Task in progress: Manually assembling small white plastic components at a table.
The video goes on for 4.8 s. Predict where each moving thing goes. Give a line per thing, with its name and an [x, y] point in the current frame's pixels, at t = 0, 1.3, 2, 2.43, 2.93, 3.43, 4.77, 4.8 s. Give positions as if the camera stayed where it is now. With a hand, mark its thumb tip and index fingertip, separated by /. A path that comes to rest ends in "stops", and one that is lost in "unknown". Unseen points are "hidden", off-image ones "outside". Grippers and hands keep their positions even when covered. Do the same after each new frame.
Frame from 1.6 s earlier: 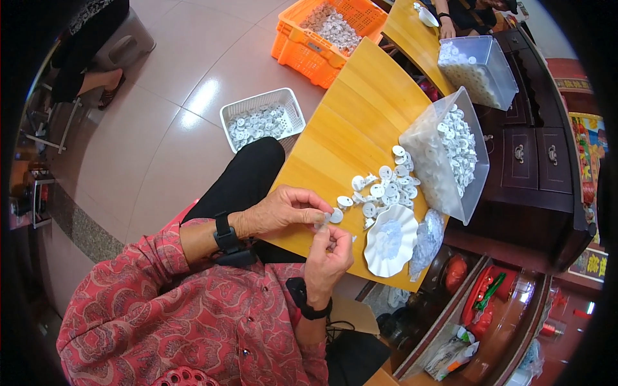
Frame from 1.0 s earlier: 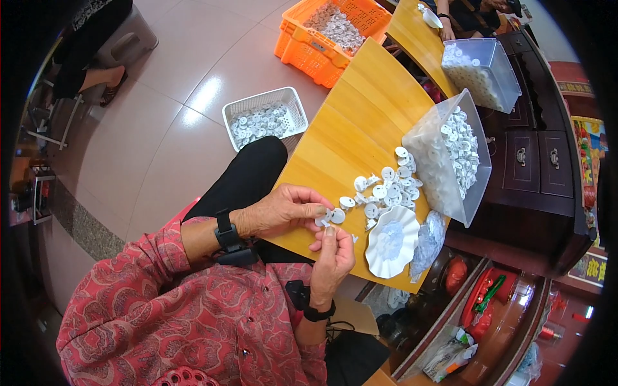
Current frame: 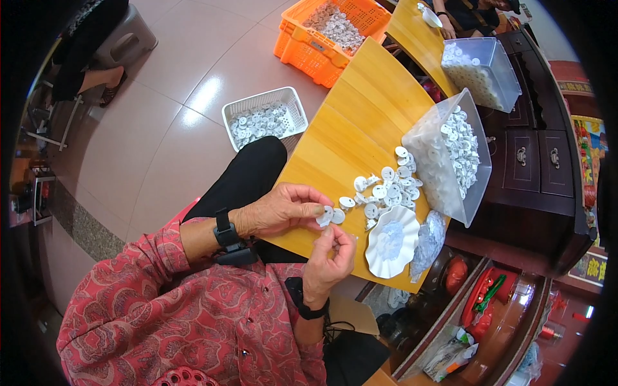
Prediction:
white plastic disc component: [324, 217] [324, 231] [320, 224] [325, 220] stops
left hand: [321, 206]/[331, 205] [324, 226]/[332, 224] [324, 218]/[325, 221] [321, 209]/[332, 210] [320, 209]/[334, 208] [320, 213]/[332, 210] stops
right hand: [325, 231]/[331, 228] [336, 231]/[353, 221] [334, 230]/[338, 225] [336, 232]/[335, 233] [328, 231]/[334, 234] [327, 231]/[331, 232] [325, 225]/[329, 227] [326, 224]/[329, 227]

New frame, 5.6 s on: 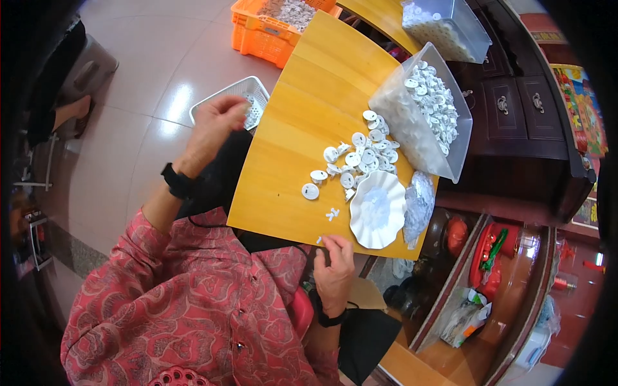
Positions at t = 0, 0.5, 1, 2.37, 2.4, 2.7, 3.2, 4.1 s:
white plastic disc component: [310, 191] [312, 190] [301, 190] [295, 199] [295, 199] [296, 201] [296, 202] [291, 202]
left hand: [245, 107]/[249, 104] [308, 204]/[314, 193] [300, 192]/[294, 186] [289, 197]/[300, 191] [289, 197]/[300, 191] [290, 200]/[301, 194] [291, 201]/[301, 194] [289, 209]/[297, 201]
right hand: [325, 248]/[329, 237] [318, 247]/[319, 243] [329, 247]/[332, 241] [304, 210]/[314, 201] stops

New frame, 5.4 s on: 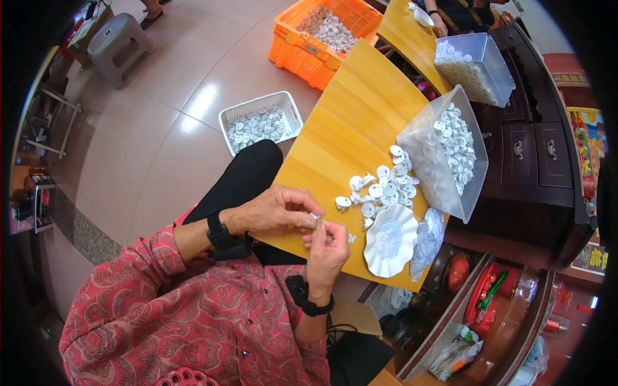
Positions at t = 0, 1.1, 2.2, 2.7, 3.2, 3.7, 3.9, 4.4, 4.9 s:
white plastic disc component: [343, 202] [345, 202] [318, 209] [321, 218] [324, 217] [324, 223] [324, 225] [322, 228] [318, 232]
left hand: [312, 222]/[318, 217] [337, 200]/[342, 190] [315, 217]/[318, 201] [318, 221]/[327, 213] [318, 210]/[328, 210] [317, 208]/[328, 214] [317, 209]/[326, 217] [318, 213]/[323, 222] [322, 219]/[323, 227]
right hand: [320, 223]/[319, 227] [339, 249]/[343, 238] [327, 263]/[336, 238] [317, 264]/[320, 261] [334, 246]/[335, 243] [330, 234]/[340, 231] [329, 233]/[340, 230] [326, 232]/[335, 230] [324, 232]/[333, 234]

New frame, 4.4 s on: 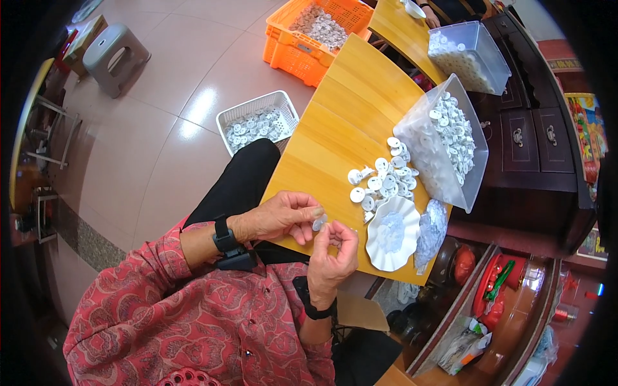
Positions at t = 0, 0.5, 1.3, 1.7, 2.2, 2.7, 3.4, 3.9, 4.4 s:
white plastic disc component: hidden hidden hidden hidden hidden hidden hidden [356, 213] [337, 215]
left hand: [316, 208]/[321, 217] [319, 214]/[322, 221] [322, 211]/[318, 222] [319, 208]/[318, 219] [272, 119]/[276, 133] [278, 109]/[279, 114] [353, 202]/[359, 193] [350, 218]/[348, 206] [336, 215]/[328, 212]
right hand: [324, 227]/[334, 224] [323, 226]/[332, 228] [322, 227]/[329, 227] [327, 226]/[334, 225] [357, 234]/[361, 236] [345, 247]/[350, 243] [330, 261]/[336, 243] [327, 261]/[331, 256] [344, 244]/[345, 236]

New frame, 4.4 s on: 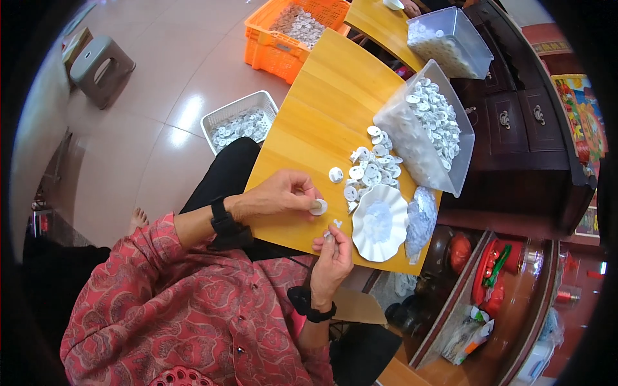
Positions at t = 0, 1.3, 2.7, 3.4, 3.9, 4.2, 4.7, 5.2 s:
white plastic disc component: [319, 207] [302, 216] [304, 212] [302, 210] [301, 209] [301, 209] [299, 207] hidden
left hand: [318, 206]/[310, 205] [302, 210]/[304, 212] [297, 212]/[305, 202] [297, 218]/[305, 206] [296, 216]/[305, 202] [296, 215]/[304, 203] [295, 212]/[302, 201] [235, 110]/[239, 115]
right hand: [330, 236]/[330, 228] [310, 222]/[312, 218] [308, 221]/[313, 223] [307, 220]/[311, 221] [305, 218]/[310, 218] [306, 219]/[310, 220] [309, 216]/[310, 216] [343, 236]/[345, 233]

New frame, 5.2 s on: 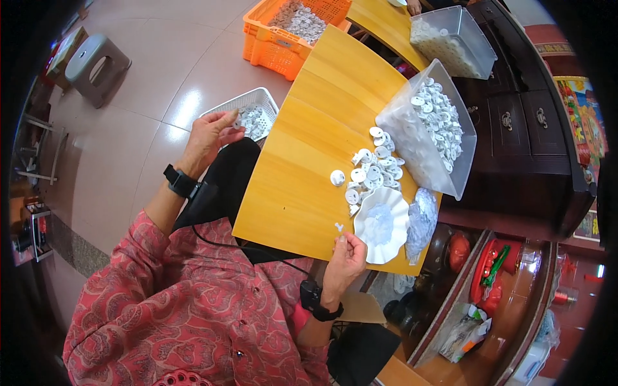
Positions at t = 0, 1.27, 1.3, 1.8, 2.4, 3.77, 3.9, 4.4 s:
white plastic disc component: [337, 178] [318, 187] [316, 189] [296, 202] [294, 204] [301, 216] stops
left hand: [233, 111]/[237, 115] [316, 190]/[314, 185] [314, 192]/[313, 186] [294, 200]/[298, 198] [290, 200]/[299, 197] [291, 215]/[304, 207] stops
right hand: [344, 239]/[346, 236] [329, 238]/[333, 236] [328, 238]/[332, 236] [328, 242]/[330, 233] [307, 246]/[320, 230] [311, 231]/[312, 230] [308, 231]/[309, 232] [306, 228]/[310, 231]

